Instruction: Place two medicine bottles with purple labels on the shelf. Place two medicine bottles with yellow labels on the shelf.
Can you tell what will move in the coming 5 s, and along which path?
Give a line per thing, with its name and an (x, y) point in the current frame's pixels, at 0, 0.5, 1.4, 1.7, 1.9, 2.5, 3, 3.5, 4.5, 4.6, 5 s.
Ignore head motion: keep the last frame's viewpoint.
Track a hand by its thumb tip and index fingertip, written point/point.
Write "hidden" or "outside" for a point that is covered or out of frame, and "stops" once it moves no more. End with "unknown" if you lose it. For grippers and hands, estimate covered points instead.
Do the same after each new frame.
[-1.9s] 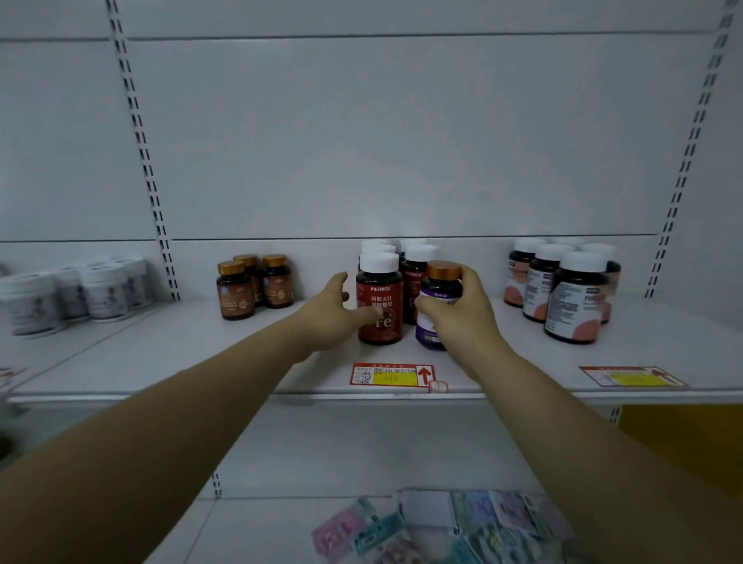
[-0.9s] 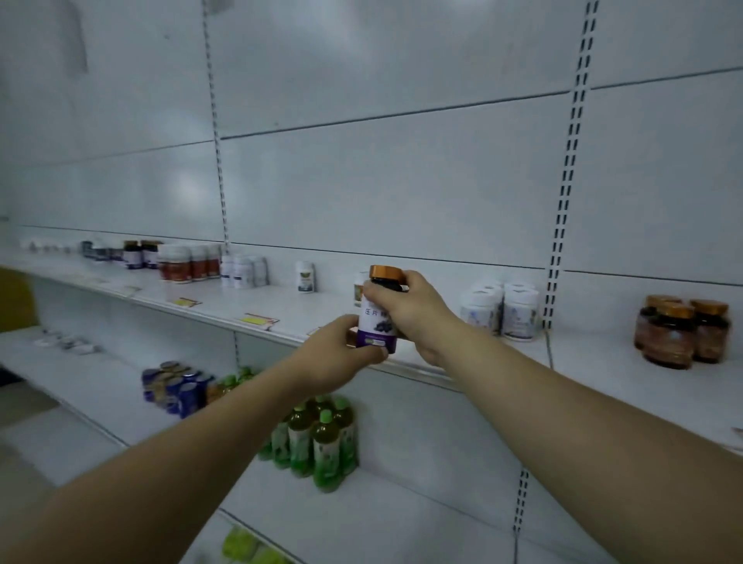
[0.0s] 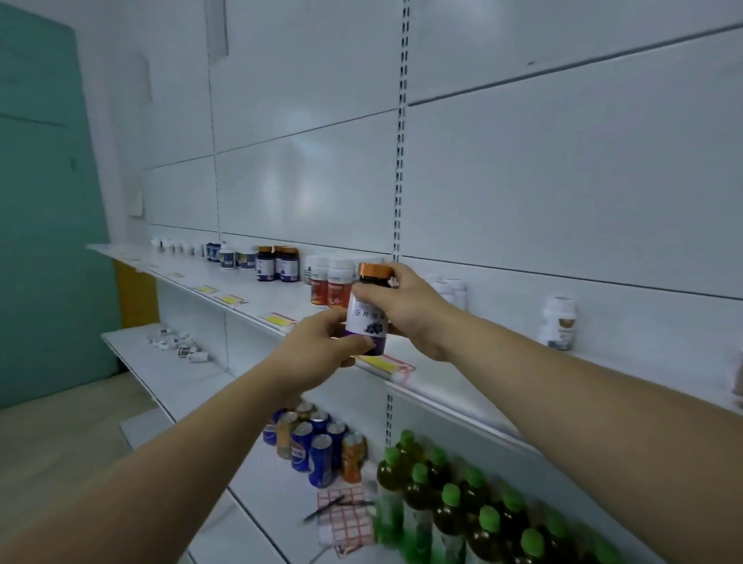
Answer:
purple-label bottle with orange cap: (369, 309) (234, 270) (247, 261) (247, 260) (253, 259) (249, 268) hidden hidden hidden hidden hidden
small white bottle with yellow label: hidden hidden hidden hidden hidden hidden hidden (105, 308) (161, 346) (157, 341) (108, 297)
small white bottle with brown label: hidden hidden hidden hidden hidden hidden hidden (114, 314) (160, 349) (157, 348) (117, 298)
left hand: (371, 339)/(374, 321) (239, 290)/(244, 277) (248, 282)/(259, 279) (251, 283)/(263, 279) (251, 283)/(262, 279) (203, 263)/(218, 258) (63, 293)/(81, 285) (88, 325)/(99, 321) (158, 349)/(166, 345) (155, 343)/(164, 340) (111, 297)/(117, 291)
right hand: (351, 286)/(364, 274) (236, 263)/(258, 252) (257, 268)/(281, 256) (261, 272)/(283, 259) (267, 270)/(288, 260) (232, 242)/(257, 230) (78, 260)/(101, 251) (115, 312)/(132, 312) (158, 352)/(167, 345) (155, 349)/(163, 346) (117, 302)/(123, 295)

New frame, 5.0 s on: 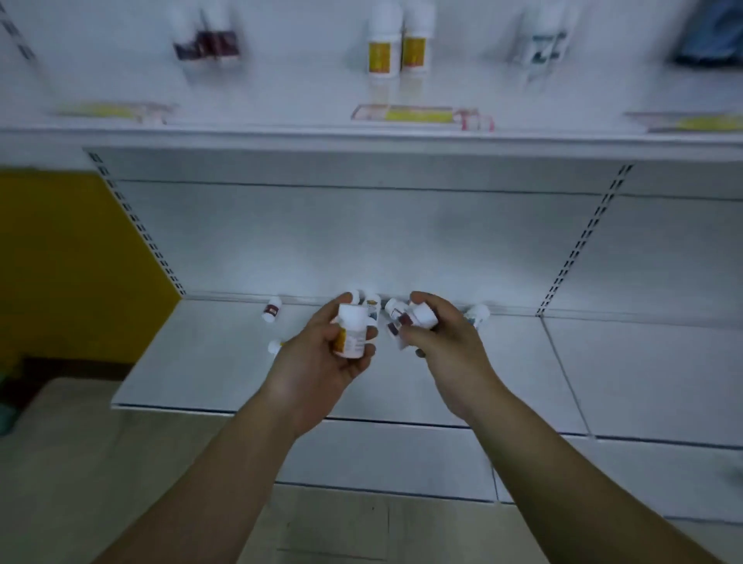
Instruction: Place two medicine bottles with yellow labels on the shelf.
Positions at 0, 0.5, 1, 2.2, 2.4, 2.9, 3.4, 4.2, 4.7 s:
small white bottle with yellow label: (351, 330) (303, 142) (217, 13) (413, 52) (420, 49) stops
small white bottle with brown label: (416, 319) (467, 93) outside (465, 49) (467, 44) (268, 5) (199, 44) (210, 34) (208, 40)
left hand: (340, 324)/(357, 295) (282, 176)/(284, 7) (230, 58)/outside (418, 59)/(412, 12) (428, 62)/outside (199, 69)/(193, 64) (144, 91)/(150, 76) (147, 92)/(152, 76) (98, 73)/(121, 53)
right hand: (397, 328)/(404, 296) (450, 111)/outside outside (458, 53)/(471, 13) (460, 46)/(472, 5) outside (195, 51)/(203, 14) (203, 43)/(230, 18) (167, 40)/(220, 18)

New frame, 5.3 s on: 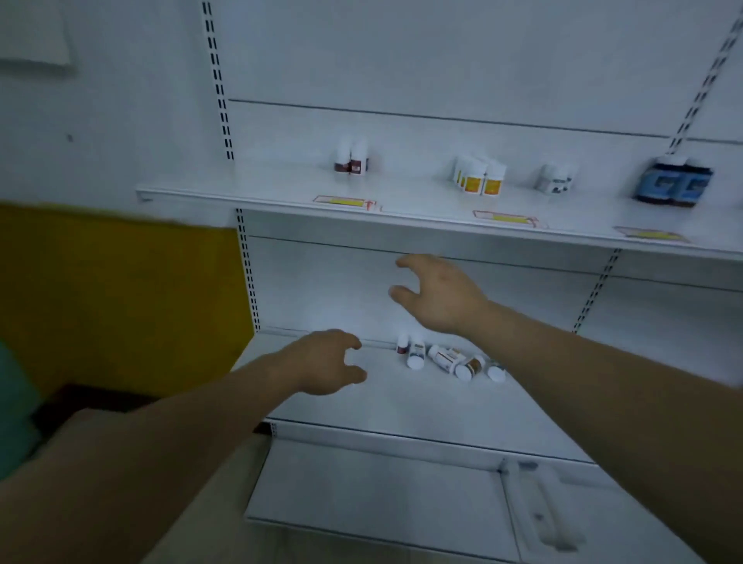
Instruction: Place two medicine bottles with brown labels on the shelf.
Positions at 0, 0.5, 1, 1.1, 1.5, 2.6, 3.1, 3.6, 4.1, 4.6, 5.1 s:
small white bottle with yellow label: (347, 375) (347, 375) (347, 375) (344, 376) (377, 358) (567, 192) (496, 186) (482, 183) stops
small white bottle with brown label: (335, 345) (335, 345) (335, 345) (335, 345) (344, 347) (511, 203) (441, 189) (439, 188) (436, 186) (326, 170) (341, 163)
left hand: (369, 372)/(359, 339) (332, 394)/(324, 374) (322, 359)/(313, 342) (330, 352)/(321, 332) (343, 350)/(347, 336) (512, 216)/(523, 172) (447, 200)/(452, 168) (441, 195)/(446, 163) (440, 196)/(444, 165) (330, 182)/(332, 157) (343, 172)/(335, 158)
right hand: (390, 285)/(398, 257) (375, 352)/(385, 335) (338, 379)/(344, 358) (339, 385)/(341, 365) (376, 345)/(369, 344) (568, 168)/(560, 157) (485, 179)/(494, 163) (478, 184)/(491, 165) (474, 176)/(489, 156) (377, 186)/(384, 186) (372, 186)/(386, 183)

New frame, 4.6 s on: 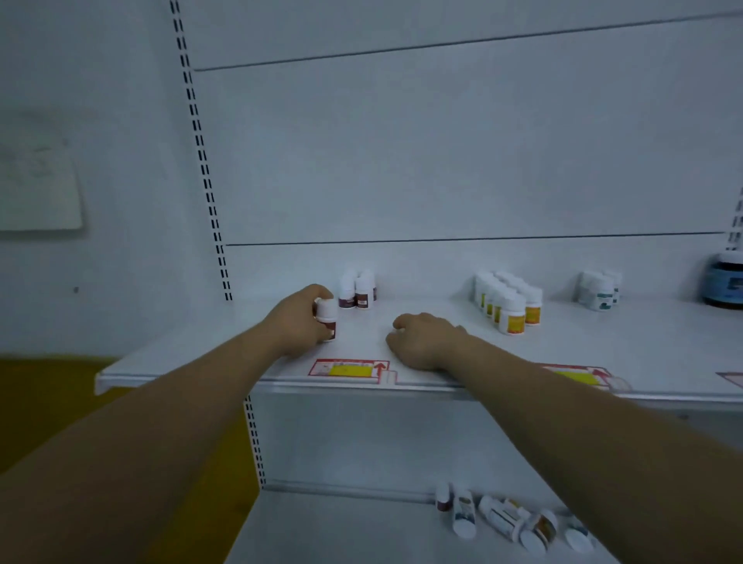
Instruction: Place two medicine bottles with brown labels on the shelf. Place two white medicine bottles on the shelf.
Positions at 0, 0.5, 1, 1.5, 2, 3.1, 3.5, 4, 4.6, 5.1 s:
small white bottle with brown label: (327, 319) (345, 300) stops
white bottle with orange and green label: (539, 531) (539, 531) (539, 531) (539, 531) (539, 531) (541, 529) (544, 537) outside outside outside
white bottle with blue-green mountain label: (579, 536) (579, 536) (579, 536) (579, 536) (579, 536) (581, 527) (612, 551) outside outside outside
left hand: (332, 333)/(333, 303) (348, 311)/(338, 295) (347, 307)/(334, 297) (401, 357)/(385, 320) outside (548, 546)/(530, 510) (550, 549)/(533, 520) outside/(607, 562) outside outside
right hand: (388, 332)/(397, 325) (382, 331)/(399, 319) (381, 332)/(399, 321) (430, 319)/(444, 300) (680, 505)/(661, 439) (571, 558)/(568, 516) (577, 541)/(584, 537) outside/(656, 560) outside unknown

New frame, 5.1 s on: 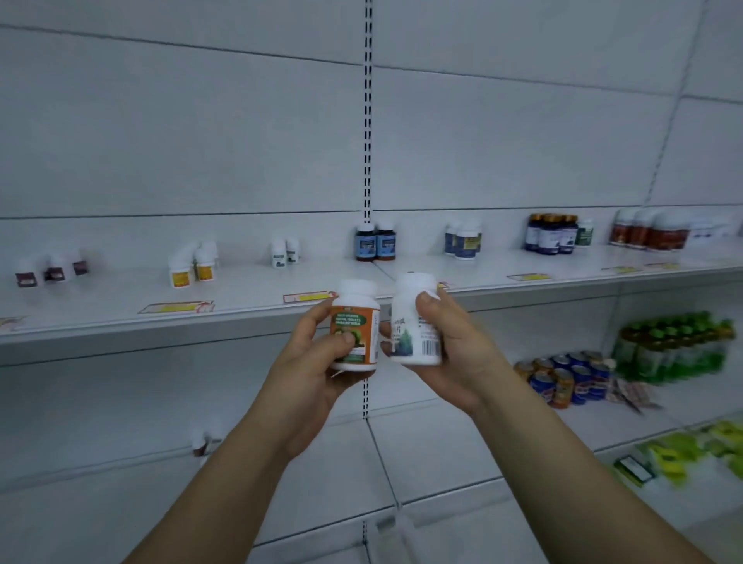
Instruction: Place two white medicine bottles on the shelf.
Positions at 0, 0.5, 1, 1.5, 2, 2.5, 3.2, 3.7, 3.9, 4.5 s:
white bottle with orange and green label: (354, 326) (468, 297) (529, 260) (665, 258) (741, 260) outside outside outside outside outside
white bottle with blue-green mountain label: (416, 319) (540, 280) (572, 259) (713, 253) outside outside outside outside outside outside
left hand: (349, 338)/(347, 298) (468, 311)/(464, 272) (528, 268)/(522, 239) (673, 264)/(665, 240) outside outside outside outside outside outside
right hand: (404, 301)/(395, 289) (545, 254)/(514, 252) (575, 233)/(562, 238) (712, 228)/(691, 227) outside outside outside outside outside outside

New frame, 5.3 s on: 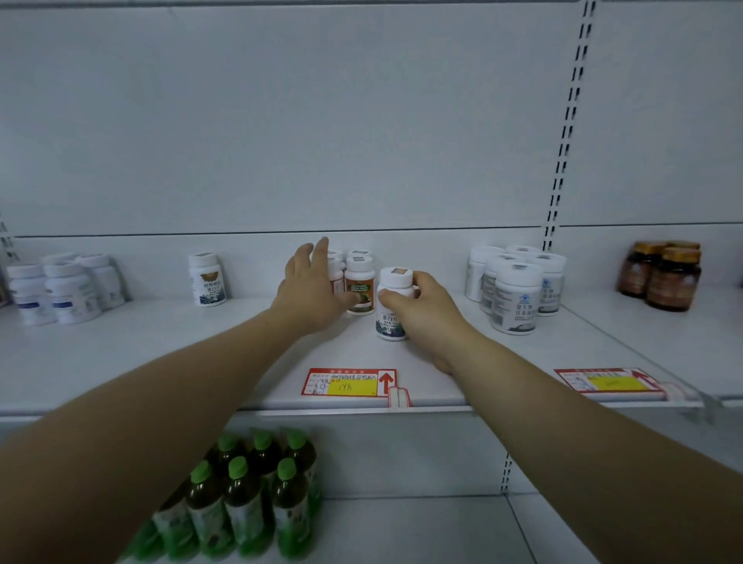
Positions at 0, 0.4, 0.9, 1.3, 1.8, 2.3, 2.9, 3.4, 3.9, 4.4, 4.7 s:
white bottle with blue-green mountain label: (395, 303) (299, 286) (207, 293) (224, 280) (224, 276) (155, 296) hidden hidden hidden hidden hidden
left hand: (357, 292)/(322, 236) (225, 328)/(209, 315) (176, 337)/(173, 322) (174, 336)/(173, 323) (171, 335)/(169, 321) outside outside outside outside outside outside
right hand: (381, 288)/(394, 271) (287, 271)/(301, 255) (202, 287)/(228, 270) (225, 283)/(245, 250) (222, 284)/(245, 250) (33, 251)/(85, 218) outside outside outside outside outside

